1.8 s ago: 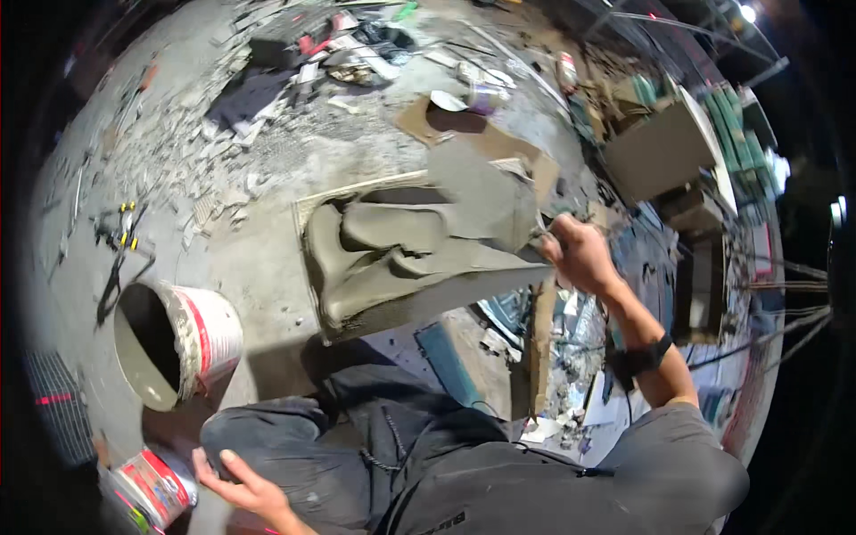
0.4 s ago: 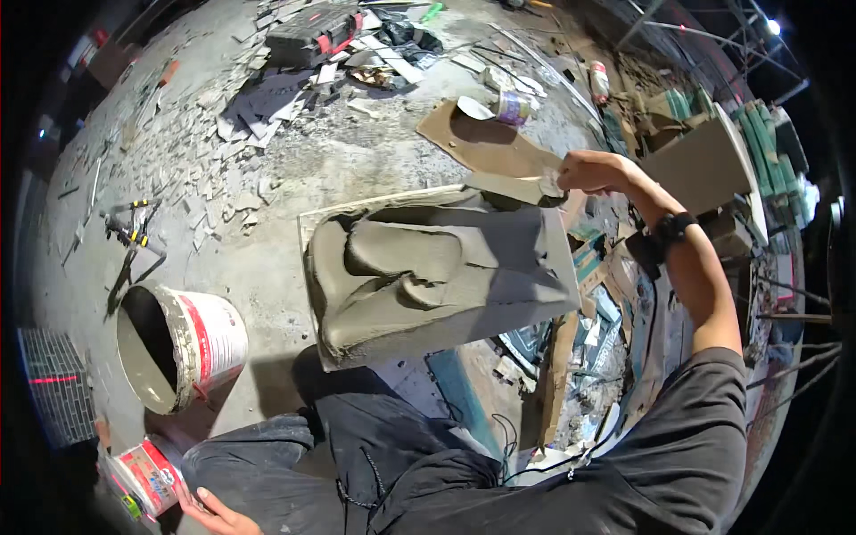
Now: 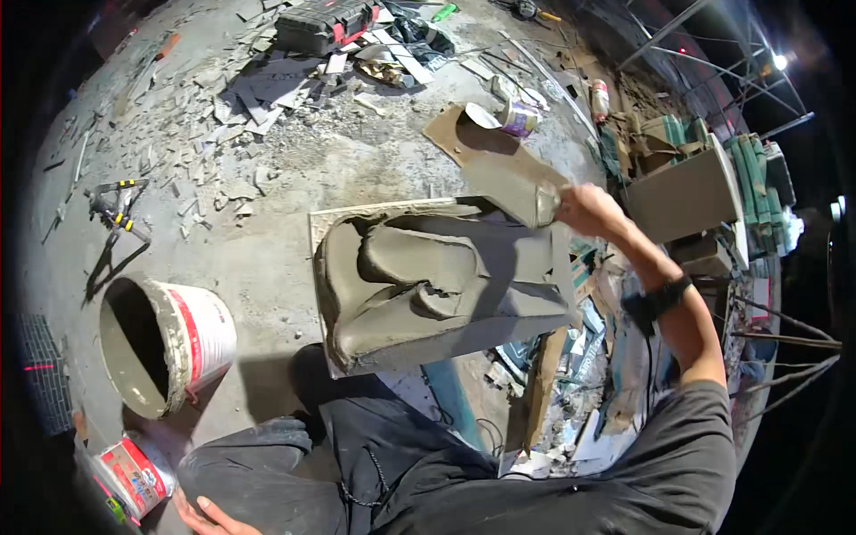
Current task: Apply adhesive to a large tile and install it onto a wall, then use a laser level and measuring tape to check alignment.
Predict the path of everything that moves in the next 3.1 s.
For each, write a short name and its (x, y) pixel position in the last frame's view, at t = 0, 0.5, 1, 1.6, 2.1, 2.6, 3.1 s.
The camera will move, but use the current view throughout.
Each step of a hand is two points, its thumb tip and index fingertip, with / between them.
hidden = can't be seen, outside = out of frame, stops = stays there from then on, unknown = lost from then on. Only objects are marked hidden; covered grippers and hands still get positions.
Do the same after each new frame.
metal trowel with wooden handle: (522, 195) (542, 159) (459, 168) (507, 171) (385, 175) (460, 184) (357, 163)
left hand: (201, 498)/(179, 495) (197, 498)/(177, 492) (202, 498)/(180, 488) (198, 491)/(176, 483) (199, 497)/(178, 489) (230, 532)/(207, 528) outside
right hand: (560, 212)/(572, 207) (570, 176)/(577, 177) (479, 177)/(493, 171) (538, 188)/(546, 189) (415, 187)/(431, 184) (498, 203)/(509, 204) (395, 165)/(401, 161)

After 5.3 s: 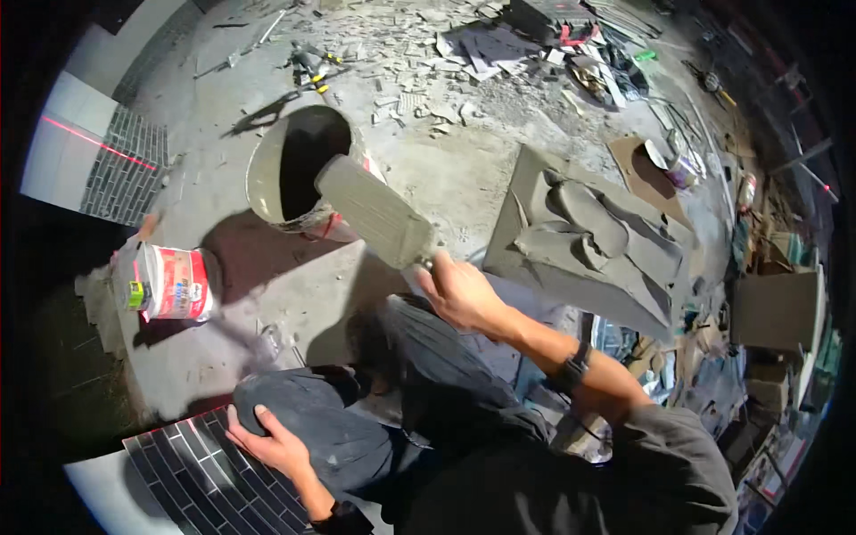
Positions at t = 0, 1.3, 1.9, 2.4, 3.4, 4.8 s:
metal trowel with wooden handle: (388, 221) (711, 259) (623, 286) (581, 242) (589, 193) (662, 315)
left hand: (256, 409)/(231, 406) (251, 374)/(225, 375) (256, 371)/(228, 370) (261, 399)/(233, 398) (260, 389)/(233, 387) (272, 332)/(243, 327)
right hand: (420, 282)/(437, 280) (713, 295)/(717, 301) (638, 319)/(644, 335) (604, 268)/(607, 288) (615, 229)/(632, 228) (673, 360)/(672, 362)

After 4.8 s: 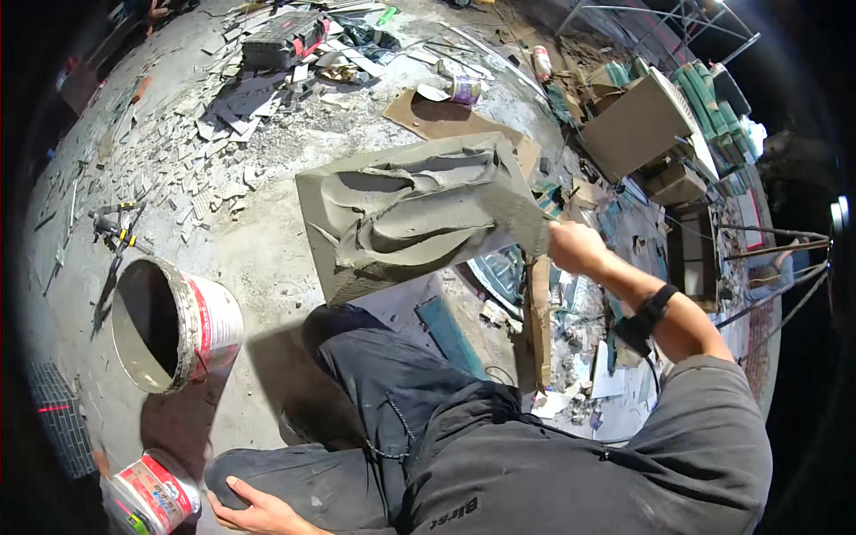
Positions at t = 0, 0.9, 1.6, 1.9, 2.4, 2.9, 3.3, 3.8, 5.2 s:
metal trowel with wooden handle: (516, 218) (423, 238) (513, 180) (464, 204) (404, 208) (370, 202) (391, 247) (441, 243) (493, 251)
left hand: (225, 479)/(207, 491) (221, 473)/(204, 485) (231, 490)/(216, 508) (233, 501)/(218, 514) (243, 517)/(230, 529) (251, 525)/outside (253, 528)/outside (242, 512)/(228, 523) (226, 490)/(211, 501)
right hand: (556, 244)/(558, 246) (467, 259)/(472, 258) (564, 197)/(564, 197) (482, 235)/(487, 245) (454, 220)/(468, 218) (431, 199)/(436, 196) (451, 233)/(461, 228) (487, 263)/(495, 257) (530, 285)/(538, 276)

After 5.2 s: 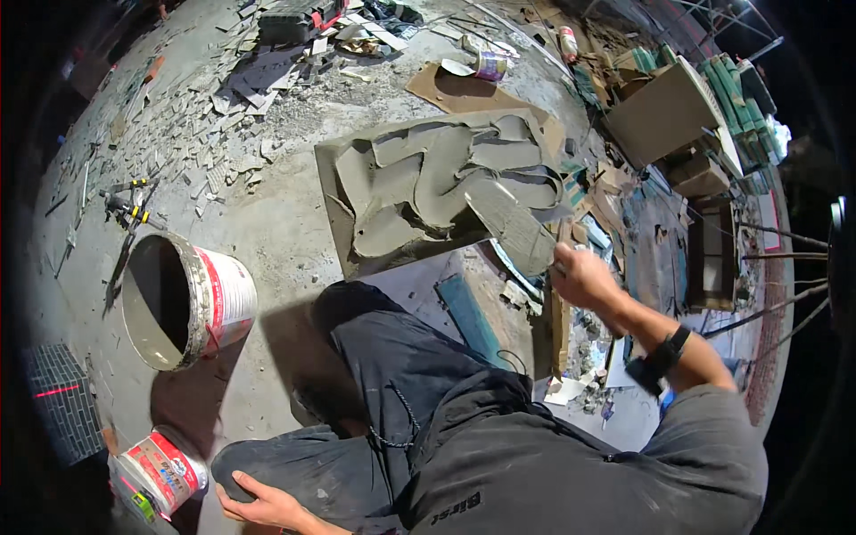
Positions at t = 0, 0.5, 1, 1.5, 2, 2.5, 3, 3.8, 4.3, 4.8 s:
metal trowel with wooden handle: (519, 233) (466, 276) (474, 230) (590, 247) (204, 264) (188, 273) (194, 272) stops
left hand: (232, 474)/(216, 485) (225, 464)/(207, 471) (208, 440)/(191, 450) (217, 441)/(197, 450) (472, 468)/(392, 442) outside (310, 289)/(267, 292) (330, 254)/(343, 273) (344, 245)/(346, 269) (353, 251)/(356, 278)
right hand: (555, 270)/(564, 262) (497, 312)/(504, 309) (486, 280)/(488, 280) (583, 287)/(589, 289) (296, 204)/(288, 190) (212, 224)/(198, 222) (427, 100)/(422, 95) (589, 202)/(576, 205) (578, 191)/(574, 205) (578, 181)/(575, 193)

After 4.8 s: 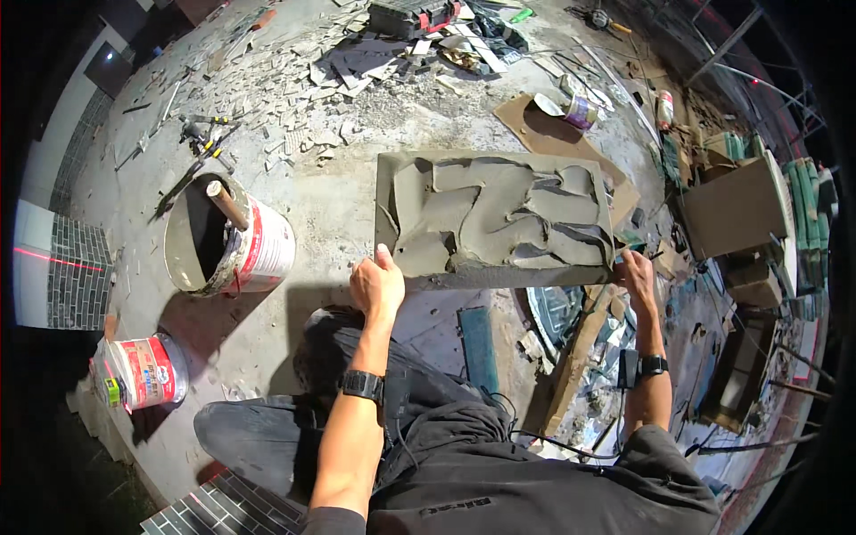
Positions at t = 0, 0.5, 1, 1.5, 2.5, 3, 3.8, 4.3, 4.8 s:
large white speckled tile with adhesive backing: (495, 218) (496, 241) (504, 265) (521, 254) (213, 271) (174, 510) hidden hidden hidden
left hand: (380, 245)/(377, 270) (376, 280)/(380, 302) (387, 304)/(396, 325) (377, 280)/(404, 278) outside/(198, 529) unknown
right hand: (626, 249)/(620, 260) (633, 251)/(628, 263) (633, 247)/(623, 258) (646, 245)/(638, 234) (207, 245)/(201, 236) unknown

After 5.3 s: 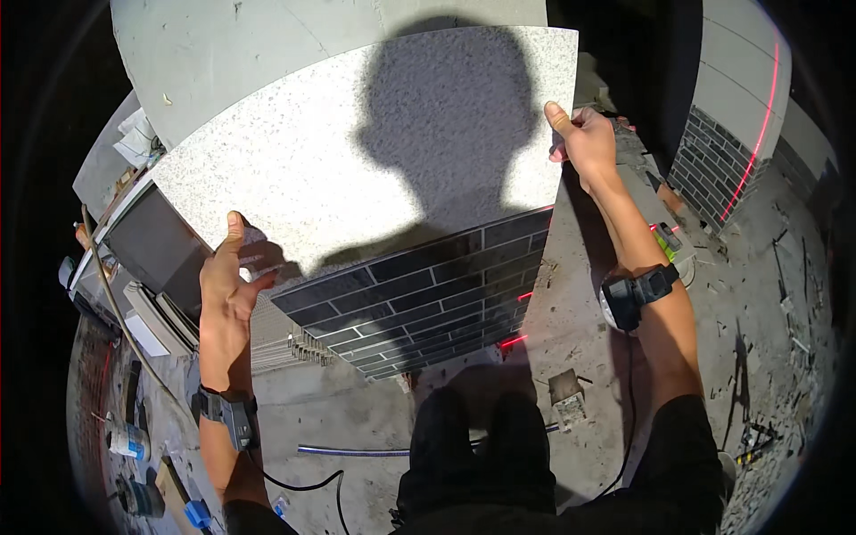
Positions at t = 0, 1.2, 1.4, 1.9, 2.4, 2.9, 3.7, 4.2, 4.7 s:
large white speckled tile with adhesive backing: (381, 154) (342, 168) (343, 158) (323, 164) (329, 171) (430, 144) (424, 142) (435, 130) (425, 137)
left hand: (231, 212)/(248, 234) (292, 192)/(233, 168) (298, 172)/(236, 148) (303, 168)/(235, 139) (304, 170)/(242, 144) (272, 168)/(225, 145) (266, 168)/(220, 141) (276, 157)/(226, 125) (279, 162)/(235, 127)
right hand: (546, 103)/(558, 130) (517, 117)/(511, 78) (485, 114)/(491, 65) (478, 109)/(493, 54) (479, 113)/(495, 57) (453, 133)/(471, 78) (442, 127)/(470, 67) (454, 104)/(474, 50) (452, 112)/(476, 60)

